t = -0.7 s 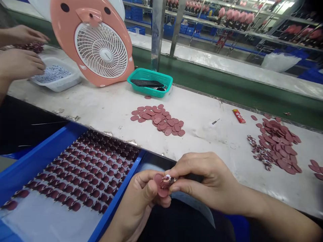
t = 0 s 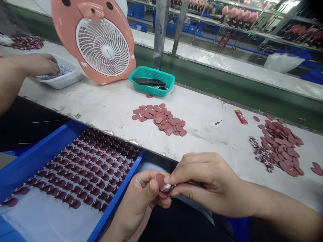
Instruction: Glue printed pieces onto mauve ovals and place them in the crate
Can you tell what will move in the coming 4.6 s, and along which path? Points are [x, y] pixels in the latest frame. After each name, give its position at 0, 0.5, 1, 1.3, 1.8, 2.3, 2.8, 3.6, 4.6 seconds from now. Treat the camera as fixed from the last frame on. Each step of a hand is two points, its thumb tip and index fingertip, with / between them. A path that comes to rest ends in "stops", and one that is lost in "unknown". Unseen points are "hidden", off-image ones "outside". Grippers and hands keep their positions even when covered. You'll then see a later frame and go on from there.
mauve oval: [161, 184] [158, 185] [155, 184] [154, 184] [153, 182] [151, 183] [142, 155] [71, 215] hidden
small printed piece: [167, 188] [156, 190] [154, 188] [153, 191] [153, 190] [149, 189] [132, 165] [62, 214] hidden
left hand: [159, 178]/[167, 187] [158, 181]/[165, 185] [152, 179]/[160, 189] [153, 179]/[160, 186] [155, 177]/[158, 184] [148, 177]/[157, 184] [142, 169]/[136, 166] [65, 215]/[68, 214] [91, 183]/[89, 176]
right hand: [172, 193]/[166, 189] [167, 194]/[161, 191] [166, 194]/[153, 182] [163, 194]/[156, 191] [160, 191]/[152, 187] [157, 194]/[150, 189] [147, 169]/[139, 162] [165, 181]/[161, 181] unknown

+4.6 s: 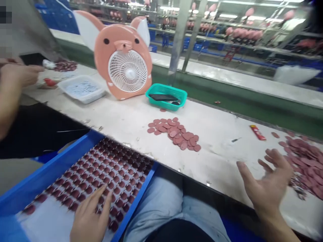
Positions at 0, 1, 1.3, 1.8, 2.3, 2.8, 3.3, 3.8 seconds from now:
translucent glue bottle: [227, 145] [210, 178] [206, 191] [224, 180] [242, 215] [238, 214] [237, 211] [243, 211]
mauve oval: hidden [191, 178] [189, 201] [170, 189] [175, 195] stops
left hand: [109, 193]/[107, 186] [194, 180]/[194, 182] [196, 216]/[192, 193] [171, 191]/[170, 180] [176, 200]/[173, 183] [178, 202]/[173, 184] [176, 201]/[172, 184] [178, 205]/[174, 186]

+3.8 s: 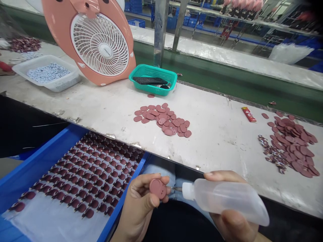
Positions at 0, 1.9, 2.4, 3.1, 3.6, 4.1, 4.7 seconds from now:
translucent glue bottle: [225, 198] [214, 117] stops
mauve oval: [158, 189] hidden hidden [176, 195] [174, 194] [172, 189] [170, 186]
small printed piece: [180, 75] [180, 75] [279, 37] [178, 176] [175, 183] [174, 183] [171, 184]
right hand: [227, 216]/[209, 178] [217, 75]/[215, 75] [236, 65]/[227, 70] [196, 197]/[192, 189] [187, 201]/[180, 196] [185, 197]/[179, 196] [183, 196]/[176, 193]

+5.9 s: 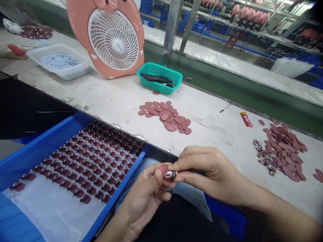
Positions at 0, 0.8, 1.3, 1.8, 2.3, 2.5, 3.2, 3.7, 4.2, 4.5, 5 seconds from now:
translucent glue bottle: [213, 117] [213, 117] [213, 117] [213, 117] [213, 117] [213, 117] [213, 117] [213, 117] [214, 120] [215, 125] [191, 152]
mauve oval: [166, 172] [141, 151] [118, 160] [86, 207] [89, 208] [91, 206] hidden hidden hidden hidden hidden
small printed piece: [170, 175] [137, 160] [112, 164] [80, 209] [84, 207] [86, 205] hidden hidden hidden hidden hidden
mauve oval: hidden hidden hidden hidden hidden hidden hidden hidden [169, 136] [175, 151] [169, 159]
small printed piece: [189, 79] [189, 79] [189, 79] [189, 79] [189, 79] [189, 79] [189, 79] [240, 90] [224, 112] [215, 125] [215, 125]
left hand: [165, 170]/[169, 169] [140, 166]/[137, 164] [113, 165]/[115, 166] [81, 212]/[81, 214] [85, 209]/[88, 212] [88, 206]/[89, 212] unknown
right hand: [176, 179]/[166, 172] [147, 163]/[140, 157] [119, 178]/[114, 173] [145, 185]/[137, 183] [153, 179]/[146, 178] [155, 177]/[148, 176] [249, 87]/[249, 86] [232, 94]/[234, 93] unknown

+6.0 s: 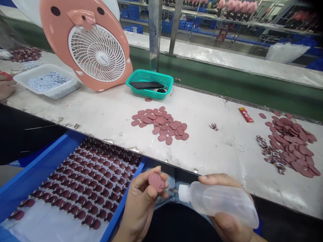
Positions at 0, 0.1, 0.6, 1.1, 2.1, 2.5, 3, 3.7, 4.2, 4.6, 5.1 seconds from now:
translucent glue bottle: [218, 201] [216, 200] [212, 200] [210, 197] [210, 185] [204, 120] [200, 122] stops
mauve oval: [156, 182] [156, 182] [156, 183] [155, 183] [158, 182] hidden hidden [170, 185] [165, 190] stops
small printed piece: [213, 126] [213, 126] [213, 126] [213, 126] [213, 126] [213, 126] [210, 122] [187, 169] [172, 183] [172, 186] [170, 191]
left hand: [153, 188]/[155, 171] [154, 187]/[156, 170] [155, 187]/[156, 171] [155, 188]/[155, 171] [160, 185]/[157, 170] unknown
right hand: [222, 220]/[206, 182] [219, 218]/[204, 181] [210, 215]/[199, 180] [210, 212]/[197, 180] [207, 187]/[196, 170] [198, 123]/[194, 117] [212, 127]/[208, 123] [192, 174]/[185, 167] [175, 189]/[170, 186] [175, 192]/[170, 188] [176, 194]/[170, 193]

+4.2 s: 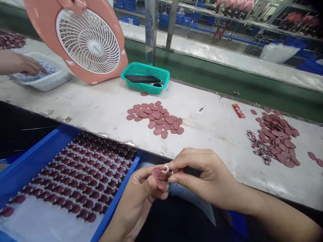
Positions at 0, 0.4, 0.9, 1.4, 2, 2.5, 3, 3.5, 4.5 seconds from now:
mauve oval: [159, 178] [158, 178] [157, 177] [158, 175] [157, 181] [153, 184] [151, 181] [146, 182] [136, 153]
small printed piece: [166, 172] [165, 175] [163, 179] [161, 177] [164, 183] [161, 186] [159, 185] [156, 182] [131, 160]
left hand: [157, 175]/[164, 177] [156, 173]/[163, 173] [156, 174]/[164, 170] [164, 173]/[164, 167] [156, 179]/[165, 177] [151, 182]/[161, 177] [149, 182]/[159, 177] [143, 180]/[156, 175] [133, 160]/[134, 162]
right hand: [169, 177]/[163, 174] [168, 179]/[164, 176] [169, 181]/[163, 181] [169, 183]/[165, 176] [167, 188]/[160, 185] [164, 190]/[152, 189] [160, 188]/[150, 190] [156, 183]/[145, 188] [141, 166]/[135, 162]

